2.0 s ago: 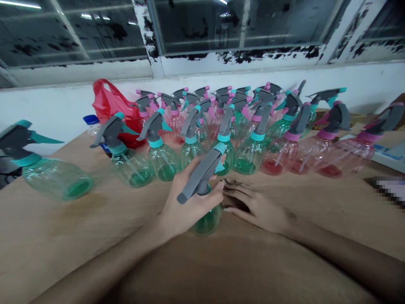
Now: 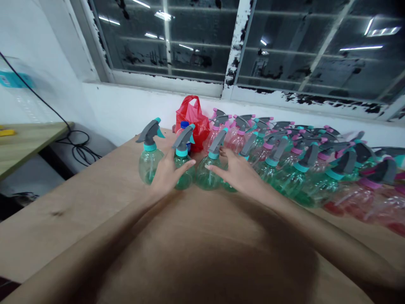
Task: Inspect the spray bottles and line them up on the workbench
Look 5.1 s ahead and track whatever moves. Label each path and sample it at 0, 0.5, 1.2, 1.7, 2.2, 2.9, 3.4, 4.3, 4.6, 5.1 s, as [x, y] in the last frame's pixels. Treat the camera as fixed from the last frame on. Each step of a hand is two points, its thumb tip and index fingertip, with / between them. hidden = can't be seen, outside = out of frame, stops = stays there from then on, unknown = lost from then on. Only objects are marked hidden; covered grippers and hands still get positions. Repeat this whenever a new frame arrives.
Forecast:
green spray bottle with grey and teal trigger: [182, 160] [184, 159] [183, 152] stops
green spray bottle with grey and teal trigger: [211, 162] [211, 163] [228, 202] [279, 232] [294, 220] [291, 207] [290, 208] [291, 206] [284, 205] [281, 202]
left hand: [194, 160]/[184, 145] [196, 163]/[180, 143] [241, 211]/[225, 175] [337, 226]/[322, 203] [333, 209]/[323, 196] [314, 205]/[327, 190] [306, 205]/[321, 188] [309, 204]/[330, 190] [300, 200]/[317, 183] [295, 200]/[312, 194]
right hand: [210, 166]/[218, 150] [205, 166]/[217, 148] [228, 214]/[232, 190] [278, 254]/[275, 222] [314, 246]/[299, 218] [296, 234]/[285, 208] stops

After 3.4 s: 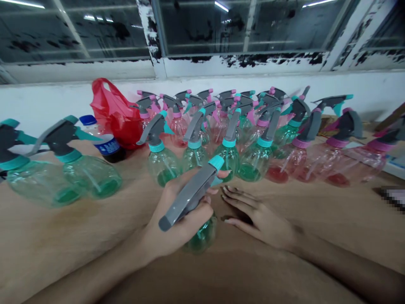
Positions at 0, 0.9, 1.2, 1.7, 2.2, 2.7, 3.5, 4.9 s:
green spray bottle with grey and teal trigger: [196, 208] [195, 207] [194, 205] [189, 202] [189, 202] [189, 202] [186, 197] [189, 199]
left hand: [205, 203]/[225, 176] [206, 201]/[229, 177] [203, 197]/[221, 170] [198, 197]/[216, 185] [201, 195]/[215, 172] [204, 192]/[216, 171] [198, 184]/[208, 188] [203, 185]/[213, 169]

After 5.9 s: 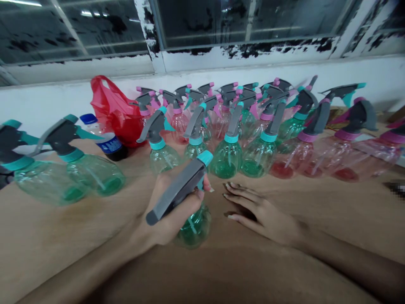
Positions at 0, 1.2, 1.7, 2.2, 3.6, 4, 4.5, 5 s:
left hand: [200, 191]/[208, 191] [204, 185]/[214, 167] [204, 184]/[213, 166] [203, 187]/[207, 191] [207, 185]/[214, 170] [204, 186]/[211, 172] [206, 188]/[210, 185] [207, 187]/[214, 168]

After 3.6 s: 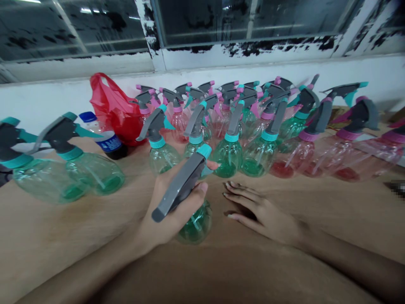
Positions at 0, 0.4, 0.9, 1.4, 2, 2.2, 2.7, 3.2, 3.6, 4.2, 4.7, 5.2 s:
green spray bottle with grey and teal trigger: [190, 197] [190, 197] [189, 203] [192, 200] [191, 200] [192, 199] [192, 200] [192, 201] [193, 202] [177, 209] [101, 195] [106, 181]
left hand: [207, 184]/[214, 169] [204, 185]/[211, 171] [206, 187]/[210, 183] [206, 186]/[214, 167] [207, 187]/[215, 169] [208, 187]/[216, 170] [206, 185]/[215, 169] [208, 187]/[216, 176] [209, 187]/[218, 172] [198, 193]/[208, 178] [114, 173]/[117, 168] [84, 200]/[76, 159]
right hand: [233, 217]/[224, 195] [233, 217]/[224, 196] [233, 217]/[223, 195] [233, 217]/[224, 196] [234, 217]/[224, 195] [233, 217]/[224, 195] [233, 217]/[223, 195] [233, 217]/[224, 195] [233, 217]/[224, 196] [227, 228]/[217, 199] [95, 242]/[122, 190] [113, 197]/[126, 166]

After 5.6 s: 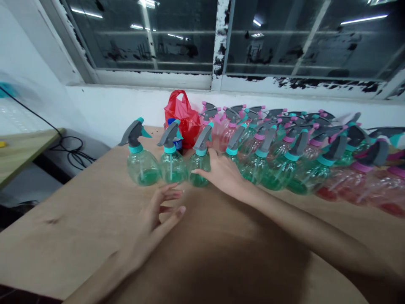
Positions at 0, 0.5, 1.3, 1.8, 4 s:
green spray bottle with grey and teal trigger: [230, 157] [230, 157] [228, 157] [240, 192] [287, 200]
left hand: [180, 208]/[178, 186] [193, 207]/[191, 190] [208, 211]/[209, 207] [236, 207]/[223, 181] [304, 193]/[305, 190]
right hand: [195, 170]/[207, 152] [214, 174]/[217, 155] [218, 166]/[234, 150] [229, 216]/[244, 193] [286, 220]/[275, 199]

